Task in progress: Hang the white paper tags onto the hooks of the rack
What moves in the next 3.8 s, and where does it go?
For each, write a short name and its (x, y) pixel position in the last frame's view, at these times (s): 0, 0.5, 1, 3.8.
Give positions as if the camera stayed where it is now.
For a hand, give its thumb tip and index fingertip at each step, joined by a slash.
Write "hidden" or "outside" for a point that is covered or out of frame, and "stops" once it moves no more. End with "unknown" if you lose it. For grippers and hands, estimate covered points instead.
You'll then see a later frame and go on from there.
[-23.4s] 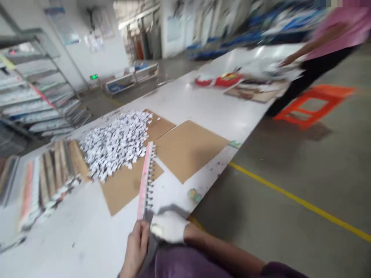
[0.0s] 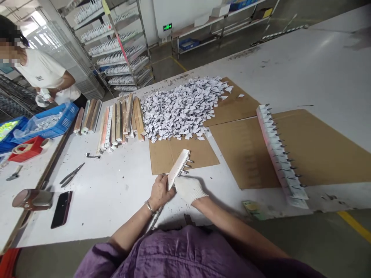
left hand: (171, 189)/(170, 181) (172, 189)/(171, 182) (173, 187)/(173, 180) (157, 149)/(157, 148)

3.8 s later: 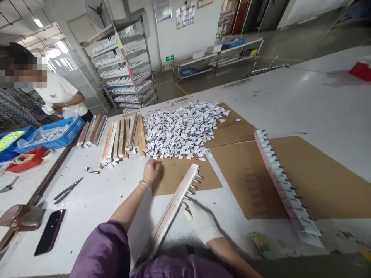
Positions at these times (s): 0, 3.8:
whitish wooden hook strip: (173, 210) (177, 198)
right hand: (185, 211)/(184, 205) (180, 230)/(183, 229)

